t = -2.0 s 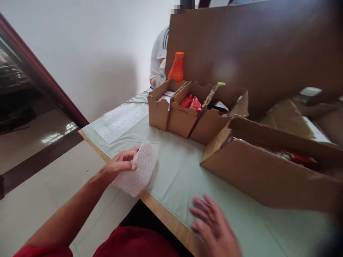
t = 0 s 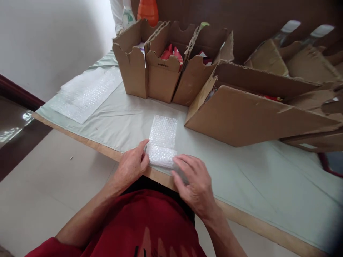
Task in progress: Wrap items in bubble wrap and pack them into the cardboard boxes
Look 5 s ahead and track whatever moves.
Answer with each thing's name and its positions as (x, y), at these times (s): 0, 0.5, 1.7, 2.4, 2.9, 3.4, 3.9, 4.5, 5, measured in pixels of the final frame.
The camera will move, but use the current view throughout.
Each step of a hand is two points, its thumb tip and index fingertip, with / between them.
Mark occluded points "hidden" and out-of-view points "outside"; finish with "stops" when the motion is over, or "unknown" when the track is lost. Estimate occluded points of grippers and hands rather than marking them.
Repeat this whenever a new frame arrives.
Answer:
cardboard box with clear and red cracker bag: (255, 107) (255, 107) (255, 107) (255, 107) (271, 114) (284, 96) (256, 115) (287, 141) (264, 135)
bubble wrap sheet: (162, 144) (162, 141) (168, 137) (222, 162) (256, 140) (290, 116) (282, 129) (282, 129) hidden
left hand: (145, 154)/(148, 141) (150, 155)/(156, 148) (150, 144)/(148, 137) (199, 162)/(217, 155) (230, 111)/(240, 113) (231, 109)/(258, 90) (215, 135)/(206, 112) (212, 139)/(211, 109) (214, 144)/(208, 117)
right hand: (174, 167)/(171, 158) (171, 154)/(164, 150) (172, 146)/(169, 141) (220, 173)/(220, 163) unknown

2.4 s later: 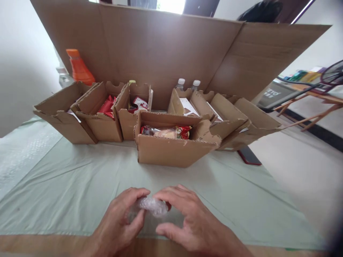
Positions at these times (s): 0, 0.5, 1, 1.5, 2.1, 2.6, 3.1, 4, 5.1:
cardboard box with clear and red cracker bag: (173, 141) (178, 144) (175, 134) (173, 145) (183, 178) (186, 160) (175, 147) (152, 108) (152, 108)
cardboard box with dark red pouch: (134, 107) (134, 107) (134, 107) (134, 107) (134, 107) (134, 107) (134, 107) (134, 107) (145, 156)
bubble wrap sheet: (153, 206) (173, 170) (188, 144) (194, 150) (194, 150) hidden hidden hidden hidden
left hand: (140, 208)/(151, 196) (148, 151)/(156, 151) (150, 149)/(156, 134) (149, 172)/(141, 150) (140, 182)/(134, 153) (160, 174)/(149, 150) (167, 188)/(157, 155) (152, 164)/(147, 148) (100, 190)/(98, 178)

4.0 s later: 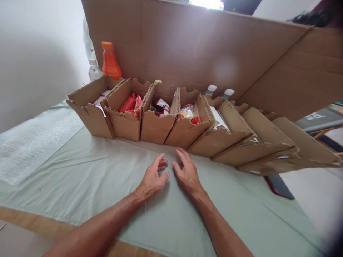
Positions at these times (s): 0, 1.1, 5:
cardboard box with dark red pouch: (160, 114) (171, 171) (207, 154)
left hand: (168, 173)/(164, 155) (117, 193)/(115, 178) (127, 163)/(126, 147)
right hand: (175, 161)/(174, 149) (213, 201)/(207, 200) outside

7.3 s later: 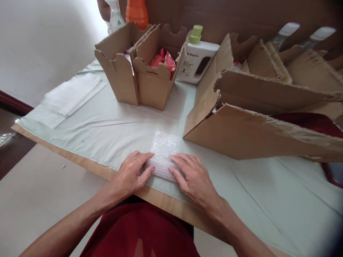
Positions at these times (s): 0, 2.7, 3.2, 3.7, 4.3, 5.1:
cardboard box with dark red pouch: (263, 121) (251, 126) (254, 127) (259, 126) (190, 120) (237, 141)
bubble wrap sheet: (163, 157) (235, 139) (212, 104) (189, 70) stops
left hand: (151, 164)/(155, 155) (237, 126)/(245, 131) (230, 129)/(242, 134) (205, 137)/(200, 108) (160, 146)/(146, 120) (183, 127)/(183, 98)
right hand: (173, 168)/(168, 161) (244, 134)/(259, 140) unknown

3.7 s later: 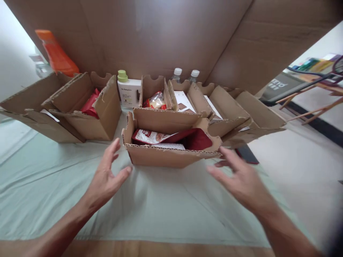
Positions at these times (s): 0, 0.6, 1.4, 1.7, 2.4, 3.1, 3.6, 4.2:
cardboard box with clear and red cracker bag: (156, 95) (156, 95) (156, 95) (156, 95) (156, 95) (156, 95) (156, 111) (157, 94)
cardboard box with dark red pouch: (169, 141) (97, 161) (141, 167) (137, 161) (126, 141) (120, 114) (115, 103) (115, 103)
left hand: (131, 164)/(123, 139) (68, 197)/(60, 170) (100, 165)/(99, 137) (107, 172)/(94, 149) (120, 177)/(112, 149) (122, 155)/(122, 142) (125, 156)/(126, 140) (125, 157)/(127, 144)
right hand: (207, 160)/(208, 151) (143, 181)/(145, 164) (159, 213)/(166, 187) (162, 194)/(173, 171) (147, 174)/(152, 157) (155, 137)/(155, 121) (155, 124)/(154, 124) (114, 111)/(116, 105)

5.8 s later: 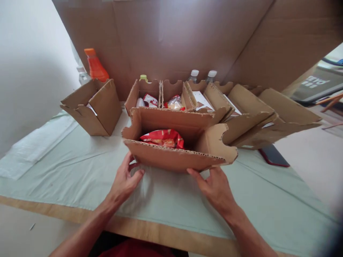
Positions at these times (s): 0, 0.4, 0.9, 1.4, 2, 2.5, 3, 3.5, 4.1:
cardboard box with bright red snack bag: (174, 143) (187, 138) (178, 137) stops
bubble wrap sheet: hidden hidden (33, 144) (28, 143) (127, 189) (122, 190) (121, 188) (118, 195) (123, 187)
left hand: (142, 171)/(139, 153) (146, 172)/(141, 152) (38, 151)/(39, 147) (39, 148)/(43, 149) (144, 225)/(142, 221) (112, 219)/(119, 214) (113, 201)/(117, 192) (115, 190)/(123, 172) (115, 190)/(118, 174)

